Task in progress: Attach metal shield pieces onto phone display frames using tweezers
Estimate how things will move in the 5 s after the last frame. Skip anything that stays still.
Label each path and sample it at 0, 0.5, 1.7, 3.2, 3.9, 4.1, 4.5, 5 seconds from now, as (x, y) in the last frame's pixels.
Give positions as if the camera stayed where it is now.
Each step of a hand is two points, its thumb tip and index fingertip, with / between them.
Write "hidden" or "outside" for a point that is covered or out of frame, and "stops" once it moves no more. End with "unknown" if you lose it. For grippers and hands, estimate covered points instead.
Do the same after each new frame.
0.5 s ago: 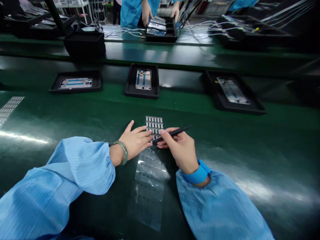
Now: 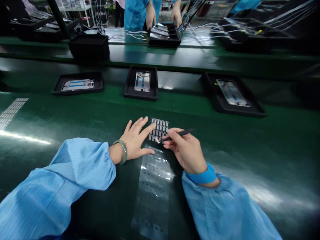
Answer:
black tweezers: (178, 135) (180, 133) (179, 130) (176, 128) (139, 134) (132, 134) (129, 140) (132, 126)
black tray with phone frame: (78, 84) (77, 81) (59, 80) stops
black tray with phone frame: (142, 83) (142, 83) (131, 87) (116, 115) (117, 175) stops
small metal shield piece: (158, 140) (158, 139) (157, 136) (155, 133) (115, 140) (109, 141) (108, 147) (115, 137)
left hand: (154, 149)/(153, 126) (83, 91)/(76, 92) (125, 102)/(126, 101) (112, 138)/(112, 136) (113, 173)/(114, 165) (109, 148)/(111, 147) (107, 150)/(107, 153) (114, 157)/(113, 145)
right hand: (167, 130)/(168, 131) (169, 129)/(169, 128) (168, 126)/(168, 126) (167, 125)/(167, 125) (129, 134)/(130, 130) (121, 135)/(124, 133) (114, 143)/(117, 141) (119, 128)/(124, 128)

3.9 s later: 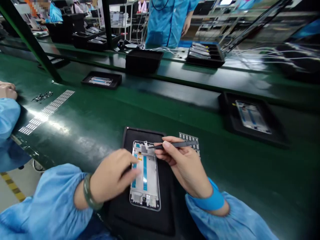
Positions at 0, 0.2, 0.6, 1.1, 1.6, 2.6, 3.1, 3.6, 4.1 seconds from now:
black tweezers: (174, 145) (165, 143) (163, 148) (164, 135) (162, 139) (168, 136) (160, 141) (159, 143) (158, 143)
small metal shield piece: (146, 145) (139, 144) (137, 149) (143, 142) (142, 145) stops
left hand: (142, 175)/(141, 168) (138, 151)/(138, 150) (135, 152)/(134, 155) (139, 161)/(139, 149) (139, 163)/(138, 150) (140, 161)/(143, 150) stops
right hand: (164, 142)/(163, 139) (155, 141)/(156, 140) (147, 147)/(149, 146) (151, 134)/(154, 136) (148, 139)/(151, 140) (153, 134)/(155, 134) (147, 139)/(148, 139) (148, 142)/(147, 140) (148, 142)/(146, 140)

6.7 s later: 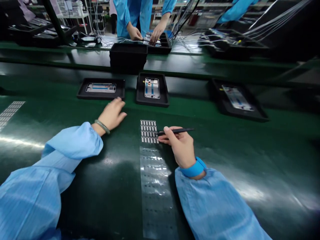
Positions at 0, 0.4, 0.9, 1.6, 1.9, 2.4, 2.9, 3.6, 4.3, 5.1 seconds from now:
black tweezers: (175, 131) (175, 139) (168, 140) (171, 137) (170, 140) (170, 141) (167, 147) (160, 156) (194, 143) (182, 146)
clear film sheet of metal shields: (149, 131) (152, 135) (154, 142) (153, 144) (149, 145) (150, 145) (151, 146) (148, 150) (153, 142) (153, 140)
left hand: (123, 114)/(123, 103) (152, 146)/(154, 137) (151, 144)/(153, 145) (152, 141)/(152, 143) (150, 132)/(151, 145) (148, 140)/(146, 144) (151, 149)/(149, 147) (149, 157)/(144, 155) (152, 161)/(156, 142) (156, 153)/(159, 146)
right hand: (165, 127)/(167, 129) (165, 138)/(163, 136) (155, 143)/(156, 144) (156, 139)/(157, 142) (155, 141)/(156, 143) (155, 142)/(155, 144) (153, 146)/(153, 148) (148, 155)/(147, 155) (179, 141)/(173, 139) (170, 142)/(171, 143)

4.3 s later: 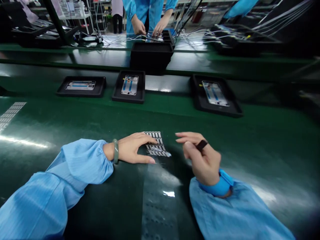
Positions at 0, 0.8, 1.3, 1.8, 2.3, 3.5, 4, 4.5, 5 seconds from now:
black tweezers: (200, 146) (187, 149) (187, 148) (196, 141) (189, 136) (129, 139) (129, 140) (130, 141) (134, 133)
black tray with phone frame: (130, 86) (130, 86) (130, 86) (120, 84) (113, 96) (118, 179) stops
small metal shield piece: hidden (164, 153) (164, 152) (172, 132) (165, 132) (112, 145) stops
left hand: (155, 164)/(159, 144) (159, 156)/(162, 148) (159, 156)/(162, 148) (126, 108)/(127, 101) (114, 112)/(114, 113) (108, 161)/(109, 153) (109, 163)/(109, 153) (109, 161)/(113, 150) (112, 162)/(114, 149)
right hand: (184, 143)/(177, 141) (174, 144)/(175, 145) (174, 143)/(175, 142) (189, 136)/(186, 134) (179, 132)/(180, 131) (115, 141)/(124, 140) (115, 142)/(123, 141) (116, 143)/(121, 142) (119, 135)/(123, 132)

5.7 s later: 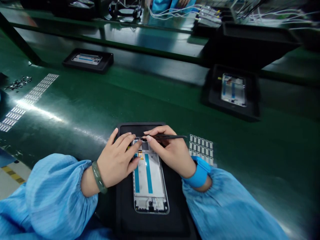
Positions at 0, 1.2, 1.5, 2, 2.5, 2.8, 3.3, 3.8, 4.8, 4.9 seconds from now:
black tweezers: (164, 137) (163, 140) (162, 139) (161, 138) (161, 138) (154, 133) (163, 131) (161, 132) stops
right hand: (148, 137)/(149, 134) (148, 139)/(148, 137) (149, 137)/(147, 136) (147, 137)/(147, 136) (146, 138)/(147, 135) (143, 134)/(143, 133) (147, 133)/(148, 132) stops

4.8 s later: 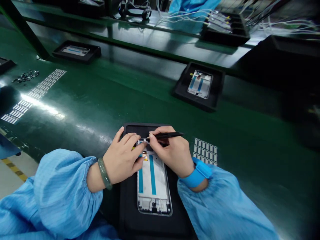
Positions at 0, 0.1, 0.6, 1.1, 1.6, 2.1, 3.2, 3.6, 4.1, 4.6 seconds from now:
black tweezers: (165, 135) (165, 136) (166, 134) (155, 131) (217, 128) (257, 146) (239, 175) (237, 175) (236, 175) (243, 181)
black tray with phone frame: (154, 179) (154, 179) (154, 179) (154, 179) (153, 181) (138, 138) (135, 58) stops
black tray with phone frame: (200, 85) (200, 85) (200, 85) (200, 85) (200, 85) (200, 85) (178, 80) (162, 143) (147, 178) (147, 178)
left hand: (143, 156)/(146, 144) (143, 156)/(146, 144) (142, 154)/(146, 145) (141, 152)/(143, 146) (150, 158)/(148, 146) (158, 146)/(153, 142) (155, 92)/(156, 92) (133, 175)/(132, 173) (202, 198)/(203, 177) (201, 183)/(202, 170)
right hand: (152, 135)/(152, 135) (152, 135)/(153, 135) (152, 134)/(152, 134) (148, 133)/(147, 132) (190, 127)/(194, 125) (227, 138)/(230, 138) (223, 165)/(225, 169) (222, 166)/(221, 169) (220, 165)/(221, 168) (230, 171)/(230, 173)

